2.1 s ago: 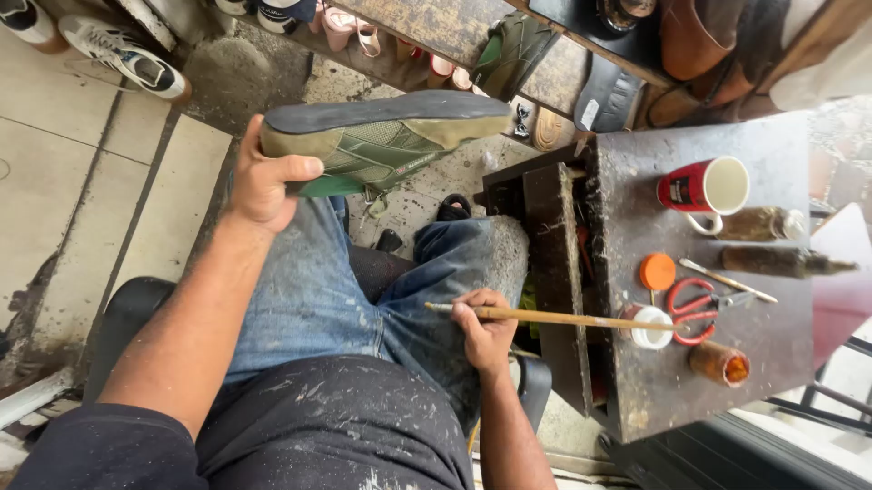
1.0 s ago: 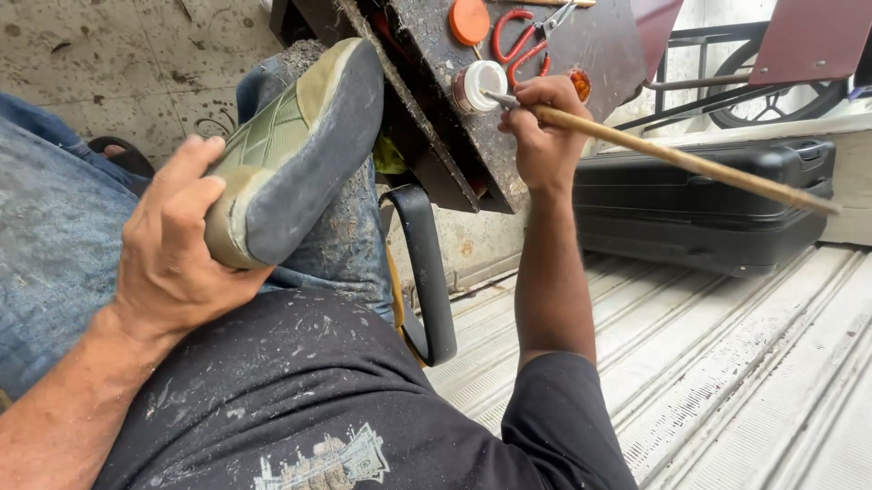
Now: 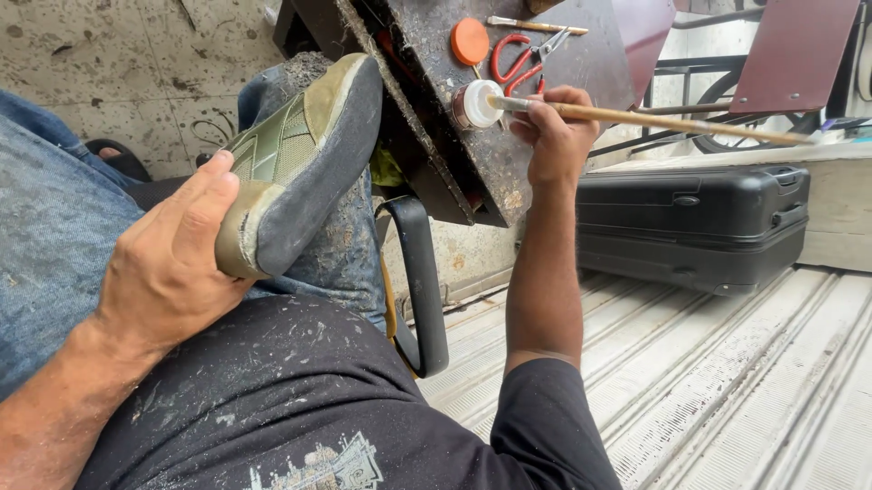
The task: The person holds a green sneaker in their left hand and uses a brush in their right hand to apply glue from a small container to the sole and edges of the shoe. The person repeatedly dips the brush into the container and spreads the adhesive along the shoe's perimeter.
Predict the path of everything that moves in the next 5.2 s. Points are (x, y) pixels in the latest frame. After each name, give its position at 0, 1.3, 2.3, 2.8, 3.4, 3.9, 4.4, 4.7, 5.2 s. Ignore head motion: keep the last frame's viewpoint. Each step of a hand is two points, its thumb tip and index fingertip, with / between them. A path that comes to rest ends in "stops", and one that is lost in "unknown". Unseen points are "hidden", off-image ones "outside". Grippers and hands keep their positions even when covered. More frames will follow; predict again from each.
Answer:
green sneaker with dark sole: (300, 163) (298, 175) (303, 181) stops
long wooden-handled brush: (651, 121) (476, 219) (486, 236) (474, 241) (473, 315) (474, 286) (443, 354) (465, 273) (466, 230)
left hand: (274, 237)/(228, 180) (245, 238)/(272, 207) (277, 251)/(284, 239) (279, 252)/(287, 240) (287, 253)/(291, 240) (285, 254)/(289, 243) (292, 256)/(296, 242) (291, 255)/(294, 241) (286, 252)/(294, 241)
right hand: (533, 103)/(543, 99) (373, 233)/(393, 217) (367, 234)/(393, 229) (348, 244)/(373, 242) (334, 286)/(358, 283) (341, 276)/(368, 271) (324, 318)/(344, 313) (335, 289)/(360, 277) (347, 243)/(375, 233)

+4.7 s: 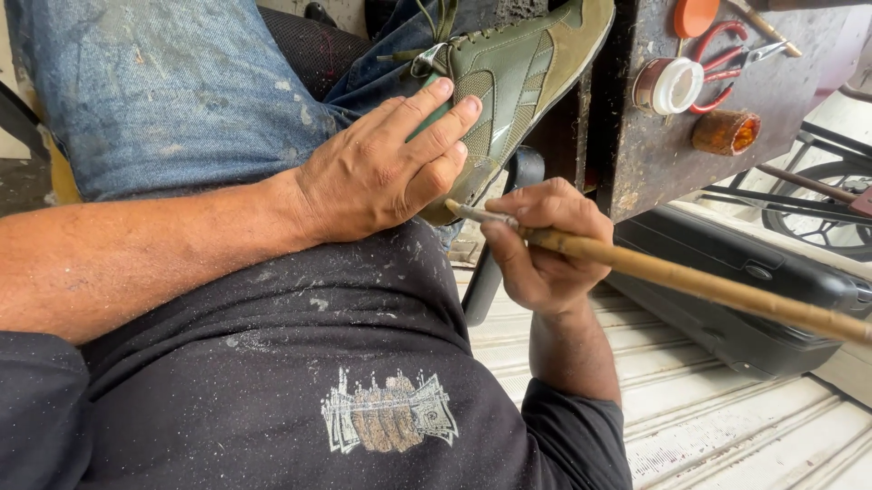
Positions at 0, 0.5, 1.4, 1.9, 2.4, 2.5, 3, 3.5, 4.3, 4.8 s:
green sneaker with dark sole: (501, 90) (502, 87) (502, 85) (503, 81) (455, 35) (450, 37) (427, 27) (437, 33) (405, 1) (406, 9)
long wooden-handled brush: (661, 272) (680, 226) (663, 317) (715, 258) (705, 103) (640, 67) (565, 19) (571, 16) (571, 30) (566, 30)
left hand: (449, 163)/(457, 149) (442, 157)/(455, 148) (443, 154)/(454, 143) (417, 130)/(436, 123) (378, 142)/outside (365, 137)/(343, 3) (333, 122)/(295, 18) (341, 116)/(312, 20) (304, 84)/outside (310, 100)/outside
right hand: (489, 222)/(525, 221) (523, 178)/(560, 182) (481, 234)/(503, 242) (542, 197)/(564, 210) (571, 160)/(586, 134) (588, 152)/(595, 137) (561, 108)/(553, 100) (560, 104)/(556, 97) (546, 93)/(537, 108) (543, 95)/(536, 108)

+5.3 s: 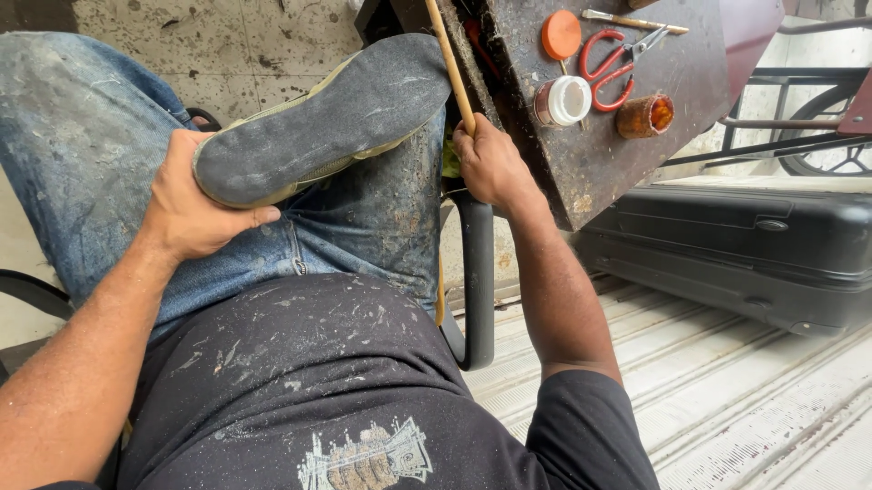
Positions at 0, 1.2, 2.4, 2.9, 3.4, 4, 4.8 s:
green sneaker with dark sole: (324, 122) (334, 124) (320, 149) (333, 144) (384, 185) (390, 199) (401, 187)
long wooden-handled brush: (454, 75) (776, 148) (774, 131) (729, 136) (710, 201) (621, 263) (645, 229)
left hand: (271, 215)/(214, 148) (288, 208)/(232, 121) (308, 228)/(266, 105) (332, 223)/(269, 99) (379, 242)/(365, 188) (394, 244)/(387, 210) (386, 238)/(410, 186)
right hand: (460, 134)/(464, 147) (656, 118)/(631, 119) (614, 94)/(629, 99) (652, 91)/(648, 110) (615, 176)/(644, 163) (526, 287)/(565, 251) (512, 212)/(554, 199)

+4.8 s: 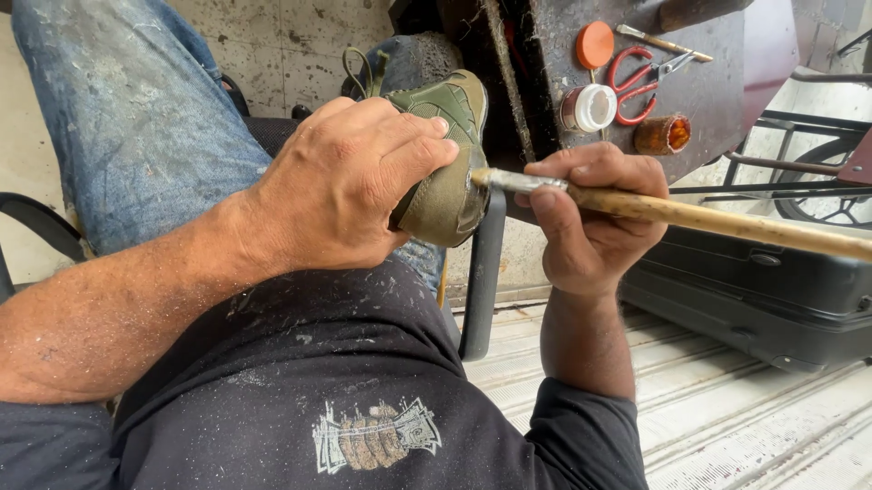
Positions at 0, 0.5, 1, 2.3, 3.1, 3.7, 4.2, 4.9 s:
green sneaker with dark sole: (439, 152) (447, 149) (446, 141) (465, 137) (465, 136) (462, 130) stops
long wooden-handled brush: (673, 212) (671, 267) (646, 337) (701, 235) (651, 330) (594, 333) (577, 335) (644, 326)
left hand: (415, 202)/(449, 151) (418, 196)/(456, 138) (420, 187)/(449, 125) (439, 180)/(465, 120) (432, 180)/(472, 107) (433, 171)/(466, 97) (430, 165)/(462, 90) (434, 172)/(465, 88)
right hand: (545, 186)/(588, 177) (535, 218)/(582, 211) (500, 258)/(544, 257) (561, 178)/(603, 187) (521, 232)/(562, 237) (495, 248)/(534, 255) (476, 243)/(507, 254) (495, 234)/(533, 235)

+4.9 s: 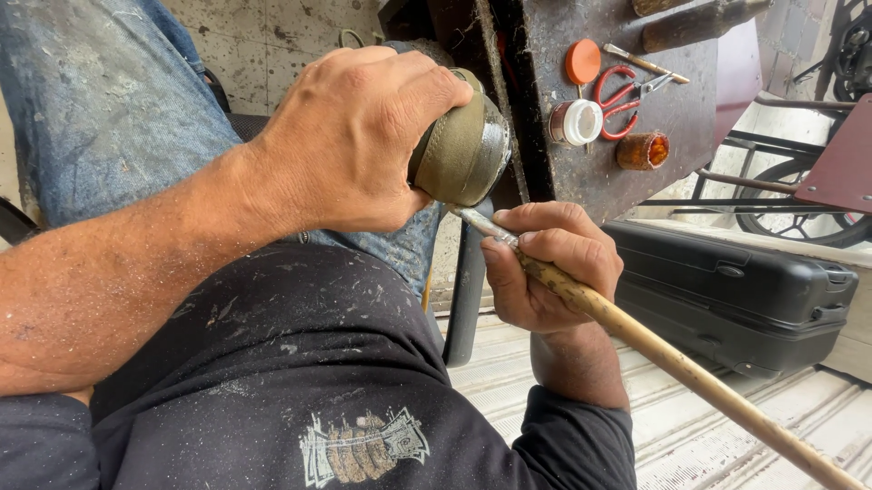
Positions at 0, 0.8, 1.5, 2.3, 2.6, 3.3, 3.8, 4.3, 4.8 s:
green sneaker with dark sole: (461, 136) (461, 140) (464, 160) (426, 172) (419, 180) (414, 186) stops
long wooden-handled brush: (638, 338) (660, 323) (693, 236) (633, 226) (609, 210) (591, 233) (589, 246) (588, 247) (586, 254)
left hand: (431, 180)/(467, 98) (437, 186)/(465, 112) (436, 193)/(466, 147) (403, 234)/(423, 207) (372, 241)/(412, 231) (384, 247)/(398, 246) stops
right hand: (493, 244)/(531, 245) (512, 234)/(549, 243) (562, 166)/(604, 178) (517, 213)/(551, 217) (493, 221)/(521, 216) (471, 238)/(497, 238) (474, 249)/(501, 251) (471, 245)/(495, 247) (463, 264)/(485, 260)

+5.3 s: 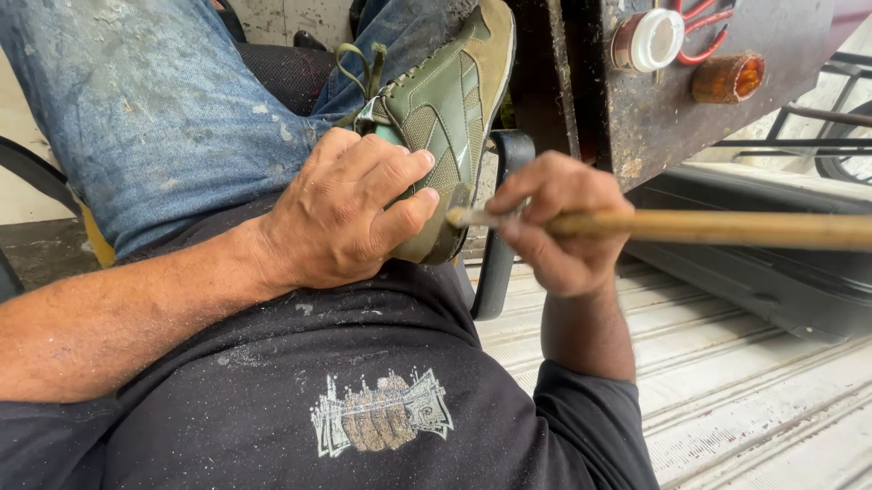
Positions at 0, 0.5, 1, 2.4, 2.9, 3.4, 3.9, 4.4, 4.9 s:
green sneaker with dark sole: (444, 122) (443, 122) (447, 115) (448, 30) outside (410, 0) outside outside outside
long wooden-handled brush: (661, 225) (670, 175) (673, 265) outside outside outside (765, 111) (789, 120) (746, 36)
left hand: (408, 196)/(427, 198) (408, 196)/(428, 195) (406, 173)/(438, 171) (469, 102)/outside outside (421, 28)/outside outside outside outside
right hand: (503, 220)/(529, 224) (521, 183)/(545, 189) (510, 251)/(535, 252) (683, 111)/(715, 138) (714, 58)/(725, 54) (710, 60)/(734, 58) (730, 51)/(707, 78) (730, 65)/(731, 84) (594, 16)/(628, 13)

